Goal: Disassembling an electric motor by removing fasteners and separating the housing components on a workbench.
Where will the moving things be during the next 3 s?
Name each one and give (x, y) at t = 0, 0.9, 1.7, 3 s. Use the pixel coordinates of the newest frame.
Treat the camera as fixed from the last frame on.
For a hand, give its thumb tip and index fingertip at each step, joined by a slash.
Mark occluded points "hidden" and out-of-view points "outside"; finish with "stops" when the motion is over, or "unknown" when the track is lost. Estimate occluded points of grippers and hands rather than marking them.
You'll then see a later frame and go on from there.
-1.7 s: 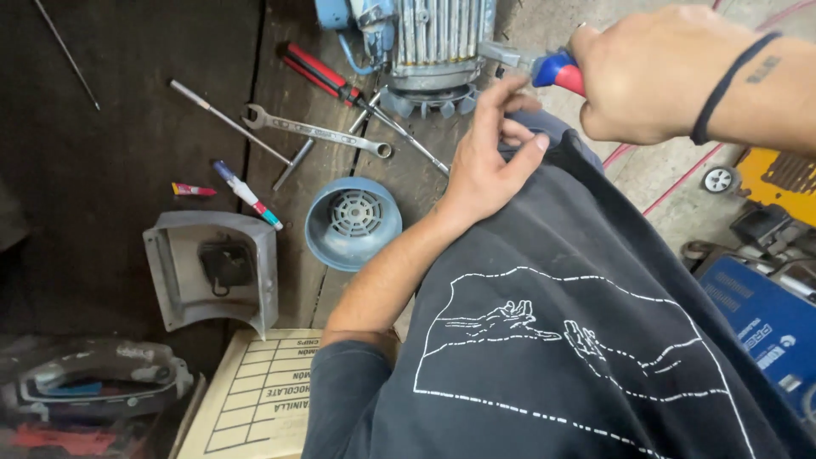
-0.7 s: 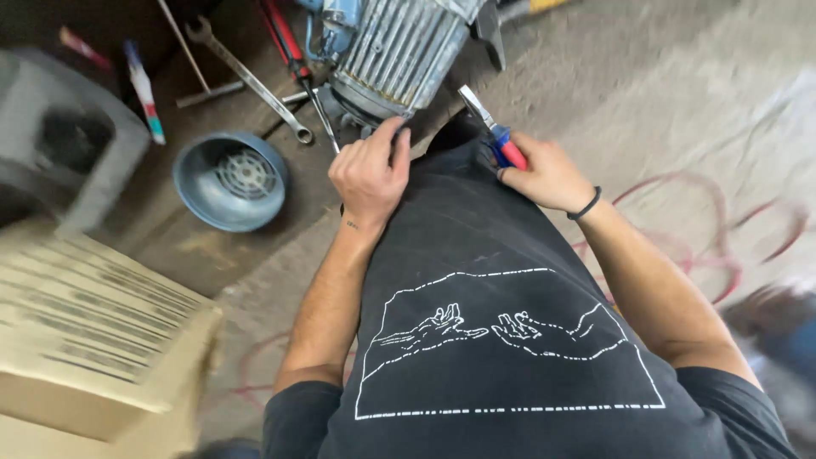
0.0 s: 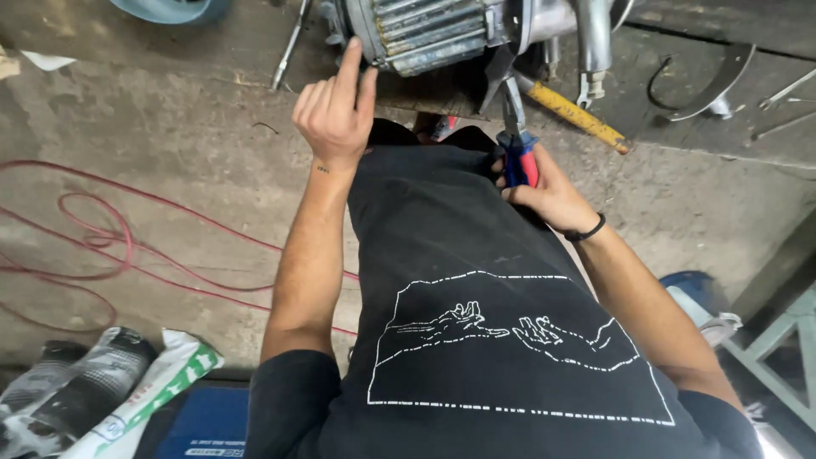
red and blue handled pliers: (516, 140) (545, 100) (539, 99) (525, 80)
left hand: (374, 69)/(354, 44) (367, 62)/(367, 62) (354, 62)/(347, 86) (362, 63)/(354, 82)
right hand: (506, 195)/(507, 148) (547, 171)/(547, 117) (538, 164)/(562, 158) (515, 139)/(542, 147)

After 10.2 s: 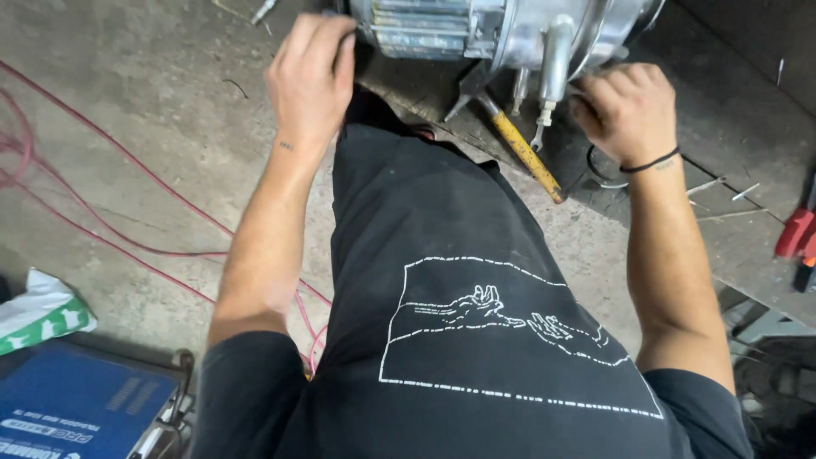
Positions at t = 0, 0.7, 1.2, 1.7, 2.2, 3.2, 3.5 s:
red and blue handled pliers: (576, 152) (603, 115) stops
left hand: (347, 35)/(352, 25) (339, 18)/(346, 19) (342, 26)/(337, 29) (338, 18)/(344, 26) (348, 29)/(355, 27) (351, 23)/(351, 24) (347, 16)/(349, 24)
right hand: (575, 94)/(587, 86) (380, 28)/(382, 15) unknown

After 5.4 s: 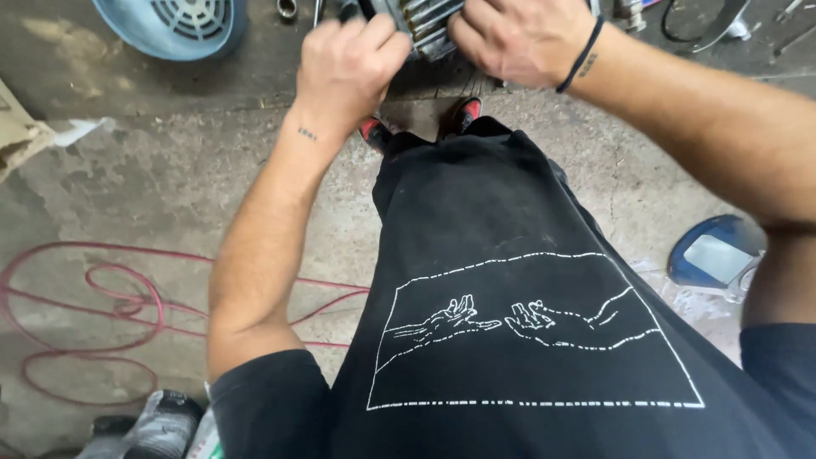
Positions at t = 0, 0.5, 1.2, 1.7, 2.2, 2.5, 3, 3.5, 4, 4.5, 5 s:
right hand: (468, 18)/(470, 27) (469, 11)/(463, 12) (482, 48)/(473, 29) (523, 19)/(518, 13) outside/(515, 33) outside/(509, 28) outside/(508, 21) (516, 4)/(507, 20) (501, 8)/(505, 20) outside/(507, 32) (518, 11)/(506, 29)

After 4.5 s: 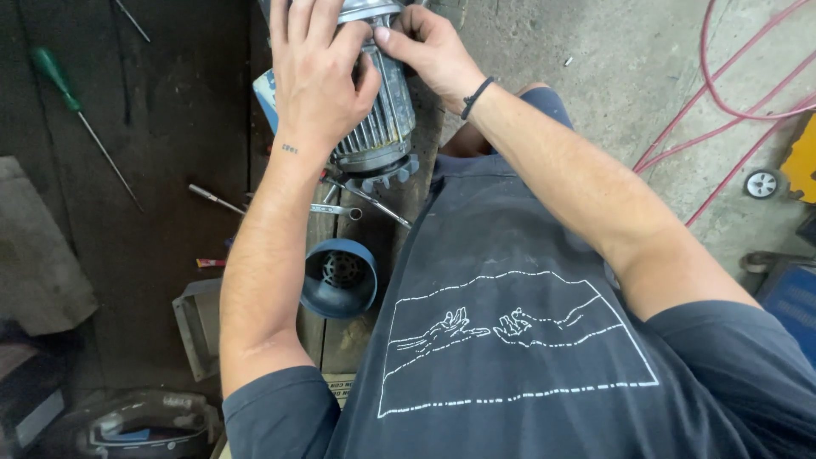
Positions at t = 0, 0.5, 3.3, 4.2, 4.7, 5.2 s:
right hand: (380, 32)/(406, 43) (391, 33)/(403, 45) (415, 168)/(427, 166) (416, 153)/(432, 156) (412, 161)/(433, 160) (421, 154)/(419, 155)

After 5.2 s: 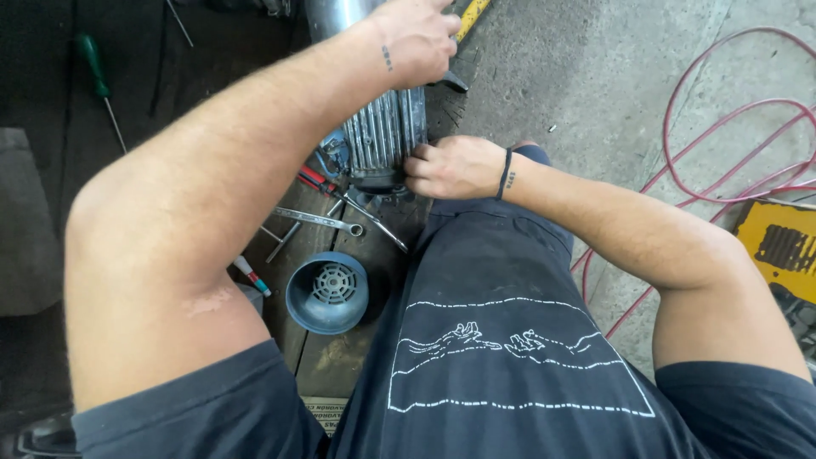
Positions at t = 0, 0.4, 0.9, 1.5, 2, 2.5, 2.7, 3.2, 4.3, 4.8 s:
right hand: (419, 179)/(417, 180) (418, 178)/(434, 184) (417, 178)/(431, 185) (417, 176)/(426, 182) (420, 175)/(433, 184) (419, 178)/(434, 185) (421, 175)/(435, 183) (423, 182)/(436, 189) (464, 160)/(464, 147) (462, 161)/(461, 151)

